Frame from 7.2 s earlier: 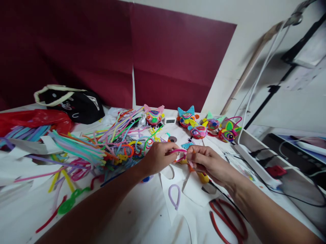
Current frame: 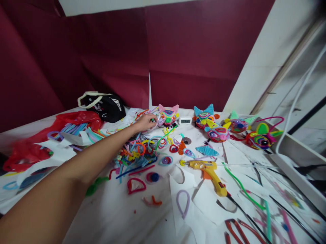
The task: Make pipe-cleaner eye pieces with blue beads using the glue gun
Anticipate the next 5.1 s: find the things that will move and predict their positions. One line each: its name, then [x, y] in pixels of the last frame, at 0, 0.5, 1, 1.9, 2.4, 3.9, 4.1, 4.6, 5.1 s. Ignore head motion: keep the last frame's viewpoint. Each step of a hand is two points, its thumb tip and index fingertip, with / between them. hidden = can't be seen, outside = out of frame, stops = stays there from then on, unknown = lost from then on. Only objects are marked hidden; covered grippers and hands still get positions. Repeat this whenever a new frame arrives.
long pale lilac pipe cleaner: hidden [153, 130] [155, 158] [155, 151] [155, 154] [143, 152] [143, 151] [146, 155] [145, 159]
left hand: [154, 124]/[157, 123] [151, 132]/[155, 133] [150, 163]/[155, 161] [146, 168]/[151, 166] [146, 165]/[152, 162] [141, 149]/[143, 150] [141, 148]/[143, 153] [143, 151]/[143, 156] [137, 150]/[136, 156]

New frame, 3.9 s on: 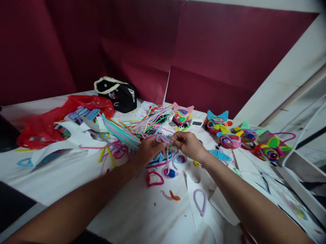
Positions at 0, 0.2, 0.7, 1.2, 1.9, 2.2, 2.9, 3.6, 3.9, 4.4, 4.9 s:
long pale lilac pipe cleaner: [167, 146] [167, 146] [168, 150] [169, 153] [168, 148] [168, 146] [168, 148] [177, 147] [183, 148] [182, 148] [178, 146]
pale mint-green pipe cleaner: hidden hidden hidden hidden hidden hidden [176, 145] [196, 136] [209, 133] [208, 121] [219, 124]
left hand: [166, 143]/[166, 144] [167, 142]/[165, 147] [170, 145]/[167, 150] [168, 143]/[166, 149] [166, 138]/[165, 141] [161, 135]/[160, 136] [161, 135]/[158, 137] [164, 139]/[160, 135] [167, 143]/[165, 141] [188, 135]/[186, 115] [182, 124]/[185, 121]
right hand: [172, 141]/[172, 145] [173, 142]/[172, 145] [183, 136]/[180, 136] [181, 135]/[179, 134] [208, 125]/[206, 128] [182, 127]/[183, 130] [187, 147]/[184, 150] [215, 138]/[211, 143] [234, 137]/[230, 139] [228, 123]/[222, 122] [249, 132]/[245, 132]

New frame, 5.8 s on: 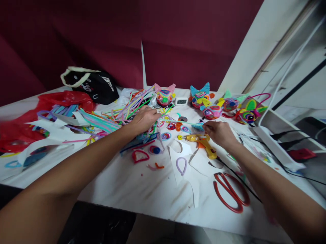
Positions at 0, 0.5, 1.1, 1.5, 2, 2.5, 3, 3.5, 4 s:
long pale lilac pipe cleaner: [159, 136] [166, 138] [175, 141] stops
pale mint-green pipe cleaner: [182, 123] [181, 123] [187, 128] stops
round dark blue bead: hidden hidden [172, 127] [172, 127] [172, 127] [175, 135] [178, 145] [183, 158] [187, 166]
left hand: [157, 118]/[159, 118] [161, 121]/[161, 122] [168, 124]/[169, 125] [167, 122]/[169, 123] [171, 127]/[170, 127] [172, 125]/[171, 127] [173, 125]/[172, 127] [181, 155]/[182, 159] [185, 164]/[183, 167]
right hand: [205, 127]/[203, 128] [201, 123]/[198, 123] [208, 132]/[205, 131] [207, 135]/[203, 135] [212, 143]/[205, 141] [214, 147]/[209, 145] [217, 149]/[213, 147] [213, 161]/[207, 160] [190, 168]/[188, 169]

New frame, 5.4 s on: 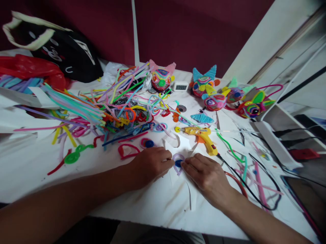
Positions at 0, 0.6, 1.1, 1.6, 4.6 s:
left hand: [170, 163]/[173, 165] [174, 166]/[176, 161] [176, 172]/[178, 159] [175, 173]/[177, 161] [173, 166]/[170, 170]
right hand: [187, 167]/[183, 167] [187, 167]/[182, 165] [183, 165]/[179, 160] [182, 166]/[179, 166] [182, 159]/[178, 163]

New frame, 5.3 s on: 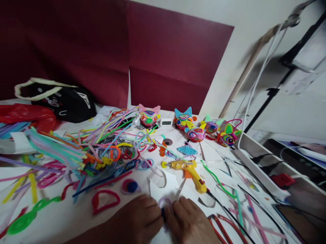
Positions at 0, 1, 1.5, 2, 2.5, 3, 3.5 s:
left hand: [163, 223]/[158, 229] [164, 221]/[163, 227] [162, 227]/[163, 228] [162, 217]/[162, 216] [161, 219]/[162, 218] [160, 218]/[160, 219] [161, 217]/[163, 216]
right hand: [170, 212]/[167, 214] [171, 216]/[168, 219] [175, 223]/[168, 225] [173, 223]/[169, 221] [172, 225]/[166, 224] [174, 220]/[168, 217] [172, 218]/[167, 214]

